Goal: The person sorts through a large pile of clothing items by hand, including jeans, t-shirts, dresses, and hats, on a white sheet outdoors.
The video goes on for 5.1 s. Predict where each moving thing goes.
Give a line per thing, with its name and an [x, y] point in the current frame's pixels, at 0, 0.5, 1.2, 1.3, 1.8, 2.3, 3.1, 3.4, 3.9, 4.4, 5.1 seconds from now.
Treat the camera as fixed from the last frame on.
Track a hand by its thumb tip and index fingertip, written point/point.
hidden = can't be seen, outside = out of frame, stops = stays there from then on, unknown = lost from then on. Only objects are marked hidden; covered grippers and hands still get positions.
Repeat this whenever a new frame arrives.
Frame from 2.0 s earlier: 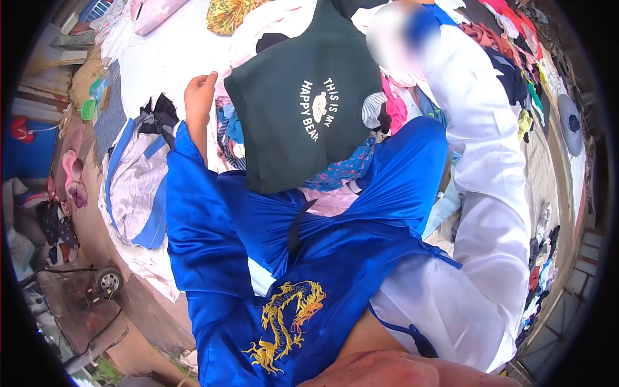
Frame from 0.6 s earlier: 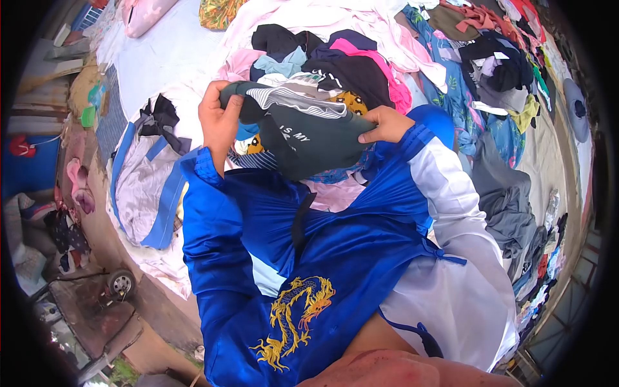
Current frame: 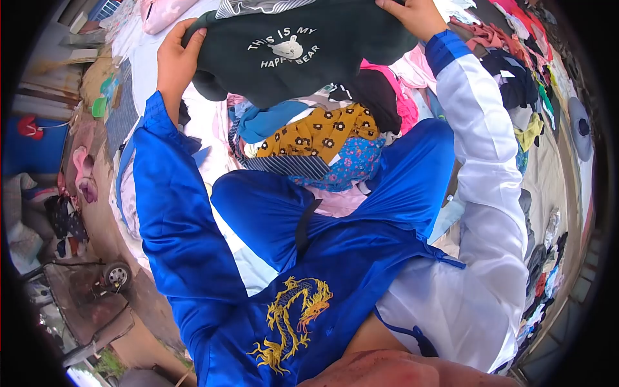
dark green bear-print sweatshirt: [295, 50] [323, 117] [313, 115] [314, 117] [326, 143] [324, 144] [326, 144] [341, 137] [356, 158] hidden hidden
black pants with white piping: [373, 97] [373, 97] [373, 97] [373, 97] [373, 97] [373, 97] [373, 97] [373, 97] [373, 97] [373, 97] [346, 75]
left hand: [203, 29]/[202, 24] [311, 187]/[309, 175] [319, 169]/[317, 146] [320, 168]/[319, 145] [327, 217]/[327, 212] [297, 134]/[290, 134] [279, 145]/[275, 146] [322, 152]/[316, 153] [359, 190]/[359, 182] [339, 140]/[342, 132] [261, 92]/[261, 93]
right hand: [379, 7]/[379, 0] [370, 155]/[366, 149] [356, 148]/[351, 142] [354, 154]/[347, 147] [360, 202]/[352, 195] [362, 137]/[367, 132] [367, 137]/[370, 137] [363, 136]/[364, 138] [358, 155]/[354, 146] [548, 42]/[542, 35] [365, 103]/[370, 95]

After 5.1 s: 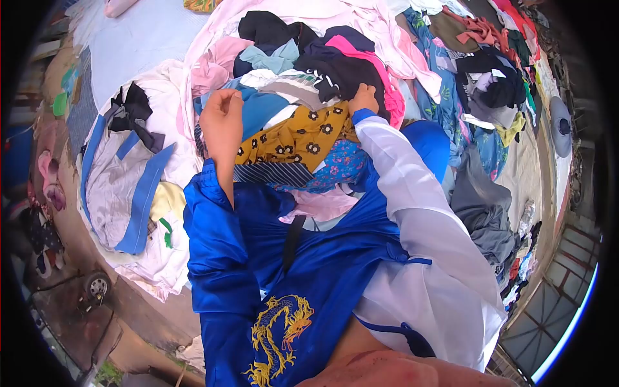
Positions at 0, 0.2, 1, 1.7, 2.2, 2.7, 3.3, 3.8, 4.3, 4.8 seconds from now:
black pants with white piping: [343, 74] [345, 74] [322, 138] [308, 144] [309, 149] [319, 157] [330, 57] [315, 123] [319, 129] [307, 126]
left hand: [237, 96]/[236, 95] [247, 97]/[246, 96] [277, 135]/[285, 135] [260, 124]/[261, 122] [293, 104]/[269, 93] [240, 67]/[239, 70] [96, 177]/[97, 146] [263, 198]/[266, 190] [282, 200]/[281, 192] [274, 154]/[268, 156]
right hand: [355, 99]/[361, 90] [369, 96]/[373, 98] [316, 203]/[314, 199] [354, 115]/[354, 104] [342, 147]/[342, 144] [383, 168]/[375, 131] [493, 134]/[493, 118] [414, 179]/[412, 172] [408, 185]/[411, 180] [360, 118]/[368, 114]

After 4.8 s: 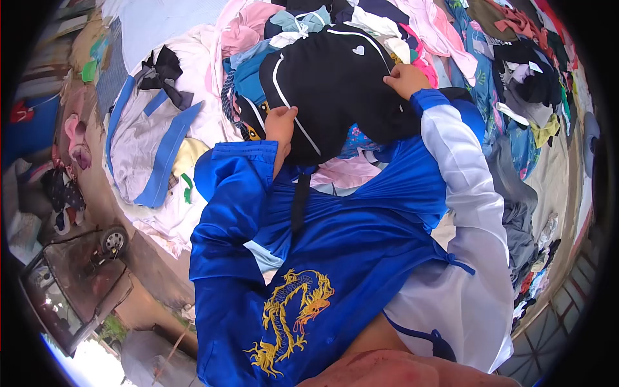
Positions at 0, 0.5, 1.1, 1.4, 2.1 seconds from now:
black pants with white piping: [334, 87] [329, 85] [335, 89] [337, 92] [339, 101]
left hand: [295, 108]/[289, 111] [296, 97]/[294, 103] [292, 96]/[299, 99] [288, 107]/[298, 108] [305, 108]/[328, 123]
right hand: [385, 79]/[394, 78] [375, 71]/[382, 71] [387, 71]/[383, 74] [398, 82]/[389, 81] [366, 94]/[353, 106]

